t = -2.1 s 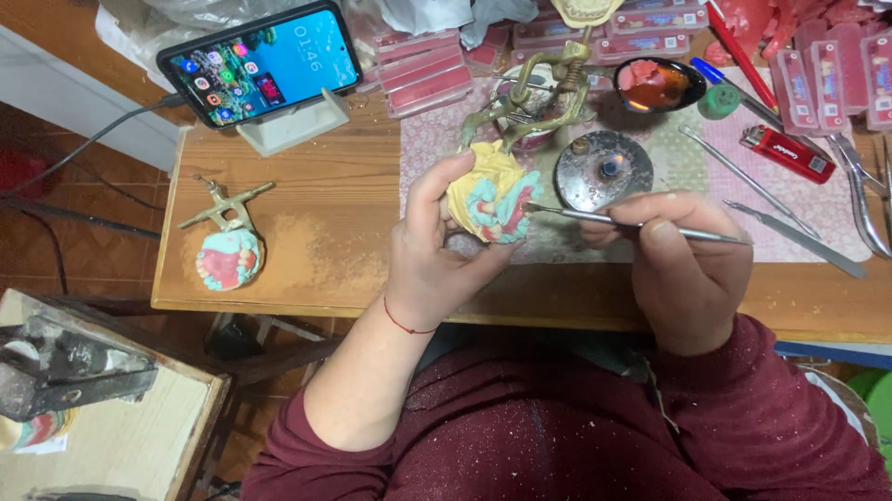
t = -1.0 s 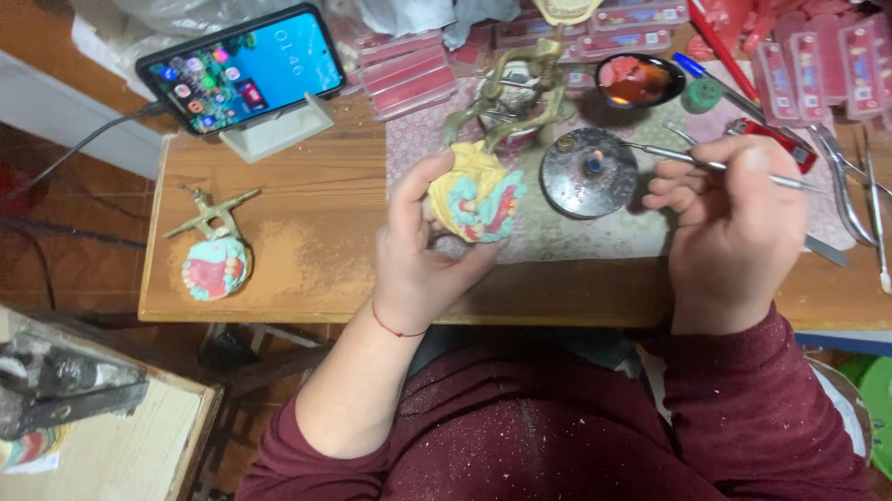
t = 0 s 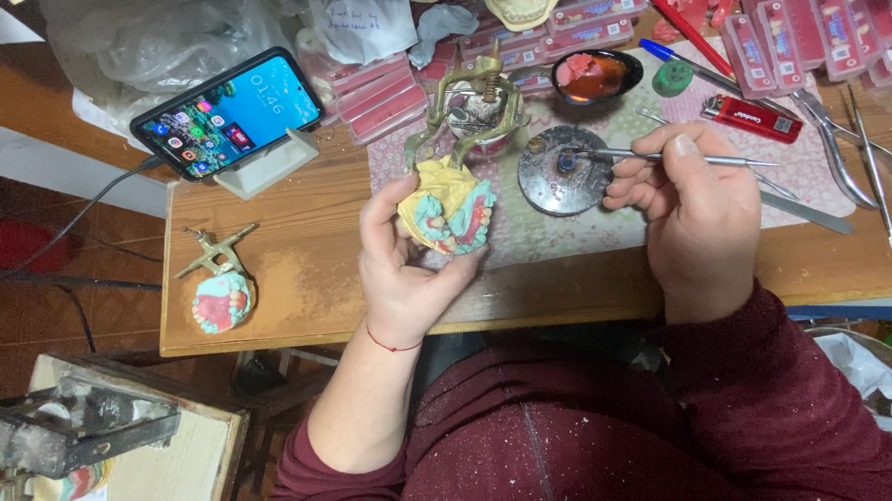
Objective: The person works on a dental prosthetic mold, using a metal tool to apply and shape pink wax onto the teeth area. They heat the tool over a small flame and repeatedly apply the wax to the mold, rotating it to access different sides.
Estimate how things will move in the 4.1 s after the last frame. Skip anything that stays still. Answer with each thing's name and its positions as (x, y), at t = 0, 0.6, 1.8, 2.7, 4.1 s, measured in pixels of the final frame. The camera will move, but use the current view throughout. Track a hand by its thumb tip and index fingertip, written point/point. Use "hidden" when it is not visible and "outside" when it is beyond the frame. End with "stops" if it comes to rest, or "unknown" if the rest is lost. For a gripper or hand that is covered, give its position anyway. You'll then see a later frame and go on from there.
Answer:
metal wax carving tool: (672, 157) (668, 160) (671, 161) (667, 170) (581, 238)
right hand: (685, 138)/(650, 147) (683, 140)/(648, 149) (686, 141)/(651, 150) (670, 154)/(636, 170) (582, 234)/(549, 235)

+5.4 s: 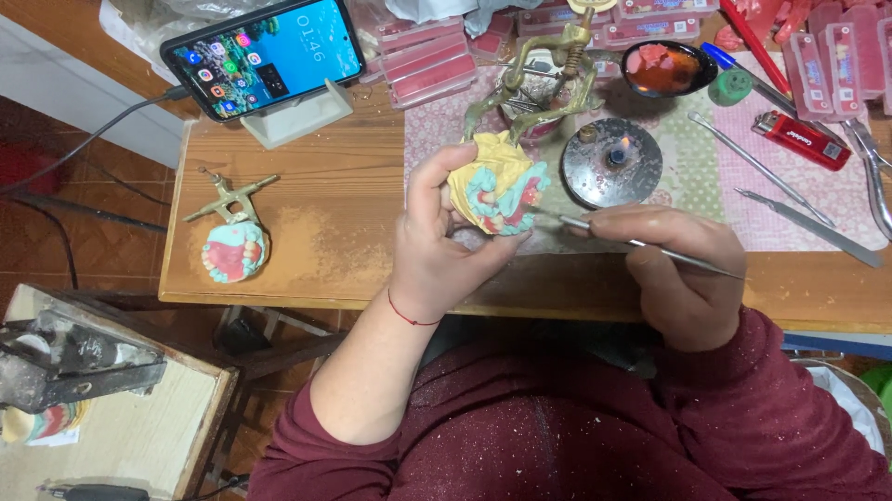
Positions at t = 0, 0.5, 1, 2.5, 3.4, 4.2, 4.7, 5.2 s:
metal wax carving tool: (636, 242) (634, 238) (780, 123) (663, 220) (635, 236) (635, 253) (634, 251) (639, 223)
left hand: (525, 231)/(468, 148) (527, 233)/(483, 145) (524, 230)/(480, 146) (520, 234)/(488, 144) (524, 236)/(478, 149) (527, 234)/(468, 161) (524, 232)/(468, 162) (518, 230)/(487, 158)
right hand: (637, 248)/(606, 229) (633, 235)/(604, 224) (791, 114)/(755, 129) (650, 215)/(626, 215) (633, 240)/(612, 222) (640, 256)/(613, 239) (632, 257)/(606, 238) (622, 218)/(601, 210)

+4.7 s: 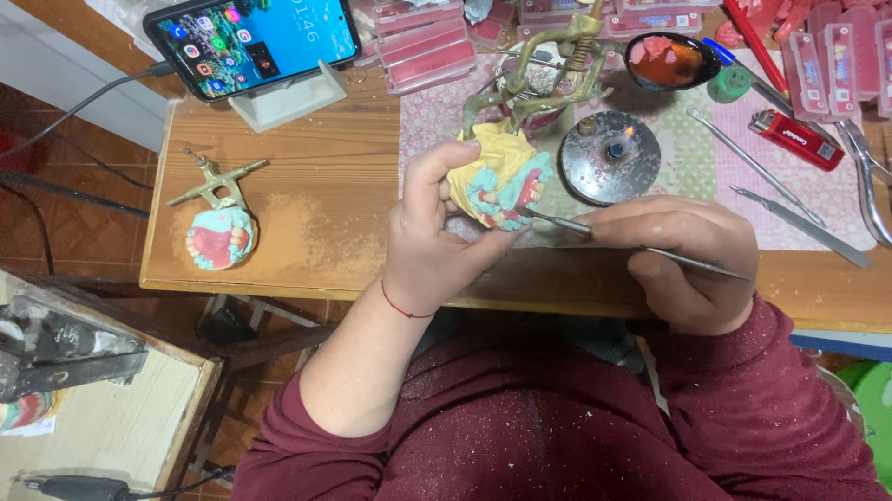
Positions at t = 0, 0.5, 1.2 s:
metal wax carving tool: (636, 244) (642, 216) (657, 203)
left hand: (523, 224)/(469, 150) (516, 221)/(489, 145) (516, 220)/(486, 138)
right hand: (634, 250)/(607, 230) (625, 210)/(603, 202) (630, 195)/(611, 187)

